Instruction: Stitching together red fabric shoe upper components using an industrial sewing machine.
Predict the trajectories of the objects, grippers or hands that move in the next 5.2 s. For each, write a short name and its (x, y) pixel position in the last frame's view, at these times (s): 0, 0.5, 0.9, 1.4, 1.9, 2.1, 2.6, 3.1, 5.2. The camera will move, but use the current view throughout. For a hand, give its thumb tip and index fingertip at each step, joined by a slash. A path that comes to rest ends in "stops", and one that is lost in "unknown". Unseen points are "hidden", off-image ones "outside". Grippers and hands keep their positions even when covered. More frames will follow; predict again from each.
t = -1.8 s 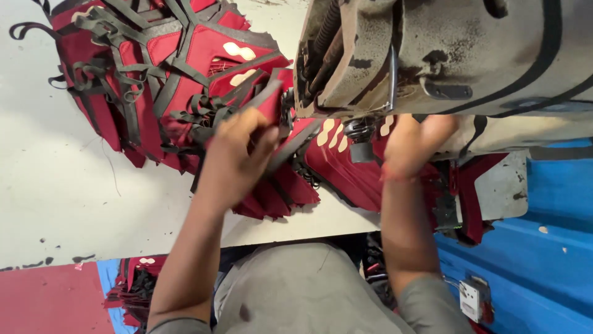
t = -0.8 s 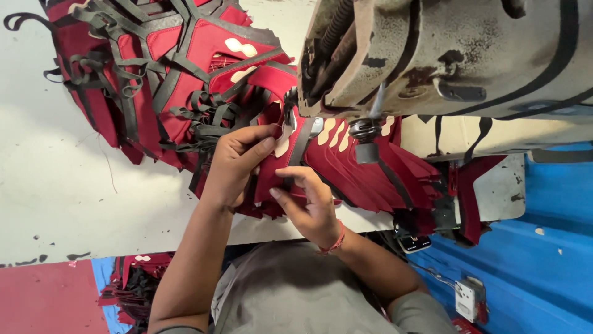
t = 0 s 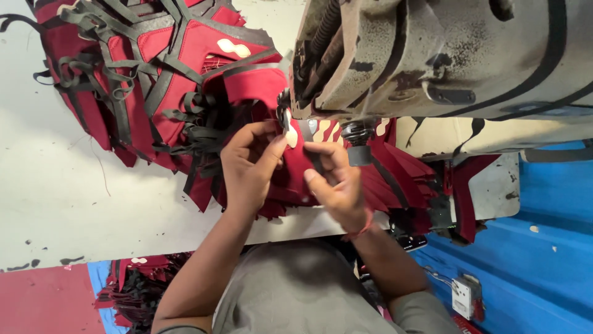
red shoe upper with grey trim: (289, 135) (280, 125) (274, 105) (270, 103) (286, 125) (279, 129) (276, 141) (278, 141) (243, 103)
left hand: (282, 138)/(279, 127) (273, 122)/(276, 110) (275, 122)/(268, 117) (271, 120)/(263, 118) (275, 105)/(278, 92) (276, 95)/(285, 80) (271, 133)/(273, 108) (273, 135)/(278, 123) (235, 114)/(238, 91)
right hand: (307, 175)/(304, 148) (290, 167)/(298, 136) (318, 145)/(306, 121) (317, 139)/(307, 123) (318, 131)/(312, 121) (320, 124)/(319, 113) (269, 187)/(270, 167) (288, 183)/(294, 144) unknown

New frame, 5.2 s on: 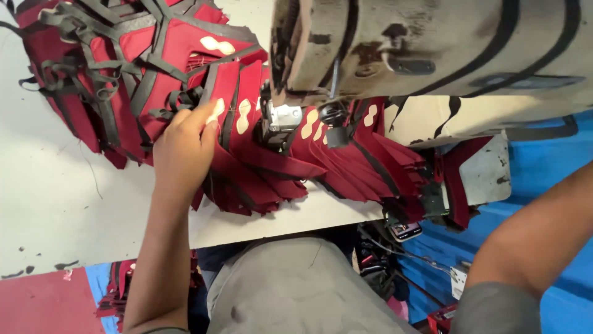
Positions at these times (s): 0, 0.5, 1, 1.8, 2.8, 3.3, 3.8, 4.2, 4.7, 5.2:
red shoe upper with grey trim: (218, 117) (202, 119) stops
red shoe upper with grey trim: (308, 135) (308, 135) (279, 213) (266, 148) (257, 151) (252, 149) (251, 148) (252, 148) (263, 145) (263, 139)
left hand: (214, 127)/(215, 104) (278, 190)/(281, 175) (289, 212)/(281, 179) (259, 160)/(252, 132) (258, 146)/(256, 125) (249, 138)/(255, 126) (239, 148)/(250, 136) (245, 150)/(251, 137) (261, 153)/(254, 139) (257, 141)/(251, 124)

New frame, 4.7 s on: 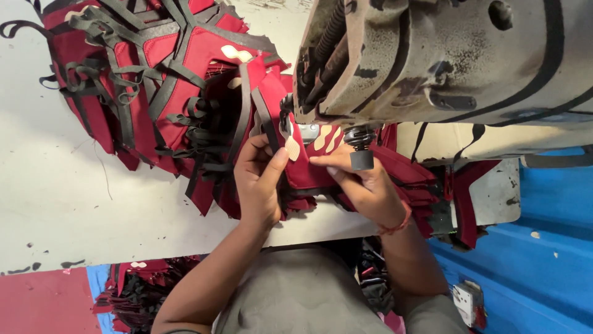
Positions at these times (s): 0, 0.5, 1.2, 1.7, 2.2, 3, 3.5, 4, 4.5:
red shoe upper with grey trim: (292, 147) (293, 141) (288, 136) (272, 115) (275, 110) (282, 146) (286, 146) (294, 140) (284, 135)
left hand: (285, 154)/(278, 139) (283, 141)/(276, 124) (279, 131)/(279, 120) (276, 131)/(258, 120) (254, 120)/(243, 87) (280, 137)/(282, 127) (277, 147)/(279, 133) (282, 142)/(276, 124) (276, 127)/(282, 111)
right hand: (331, 168)/(316, 160) (322, 171)/(310, 160) (321, 160)/(308, 147) (313, 147)/(323, 138) (303, 157)/(326, 127) (314, 140)/(325, 127) (291, 191)/(296, 164) (319, 173)/(311, 145) (281, 179)/(294, 146)

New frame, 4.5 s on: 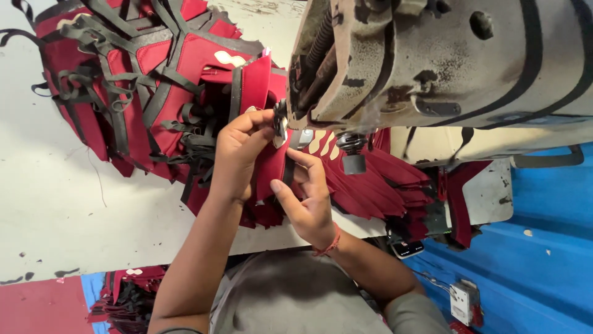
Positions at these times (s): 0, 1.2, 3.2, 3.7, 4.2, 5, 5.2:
red shoe upper with grey trim: (279, 139) (272, 115) (293, 144) (247, 124) (226, 144) stops
red shoe upper with grey trim: (316, 146) (316, 146) (316, 146) (316, 146) (312, 144) (294, 195) (289, 168)
left hand: (270, 132)/(276, 116) (266, 131)/(258, 120) (291, 148)/(280, 107) (249, 136)/(255, 116) (295, 185)/(296, 171) (276, 165)/(279, 169) (265, 117)/(267, 135)
right hand: (277, 183)/(289, 150) (316, 149)/(308, 134) unknown

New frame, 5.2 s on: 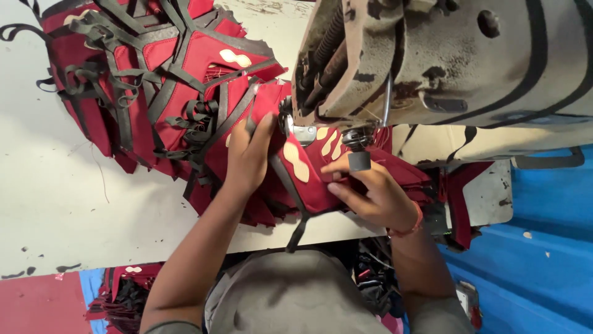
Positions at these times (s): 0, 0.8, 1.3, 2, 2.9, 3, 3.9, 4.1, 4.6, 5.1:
red shoe upper with grey trim: (296, 163) (276, 150) (276, 148) (287, 143) (268, 114) (266, 113) (276, 146) (274, 147) (282, 147) (285, 141)
left hand: (271, 114)/(272, 132) (267, 148)/(273, 133) (267, 151)/(274, 141) (280, 140)/(277, 124) (269, 128)/(254, 109) (268, 127)/(252, 107) (265, 143)/(272, 131) (263, 148)/(271, 135) (277, 154)/(273, 137) (276, 143)/(274, 126)
right hand: (331, 191)/(325, 173) (277, 199)/(285, 160) (288, 198)/(287, 157) (310, 177)/(301, 155) (310, 144)/(312, 130) (304, 150)/(312, 131) (265, 207)/(264, 178) (260, 208)/(259, 181) (299, 193)/(298, 164) (300, 185)/(302, 154)

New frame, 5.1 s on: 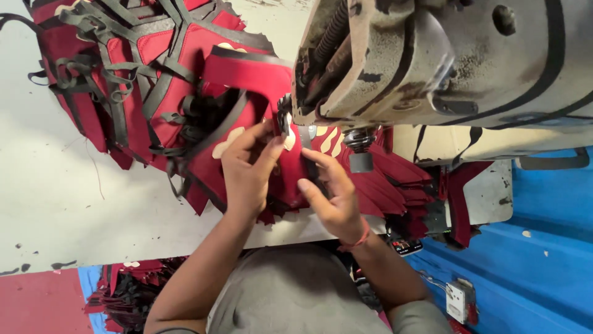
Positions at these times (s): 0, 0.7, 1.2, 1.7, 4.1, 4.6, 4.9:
red shoe upper with grey trim: (289, 138) (279, 116) (272, 113) (280, 138) (236, 111) (235, 118) (235, 118)
red shoe upper with grey trim: (321, 133) (321, 133) (321, 133) (321, 133) (321, 133) (327, 136) (305, 198)
left hand: (279, 140)/(277, 122) (274, 134)/(268, 121) (275, 132)/(263, 128) (277, 107)/(293, 99) (242, 130)/(239, 105) (300, 185)/(302, 168) (304, 197)/(308, 178)
right hand: (303, 183)/(305, 152) (315, 168)/(303, 138) (329, 140)/(325, 134) (320, 122)/(312, 110) outside (325, 170)/(334, 155) (332, 223)/(320, 216)

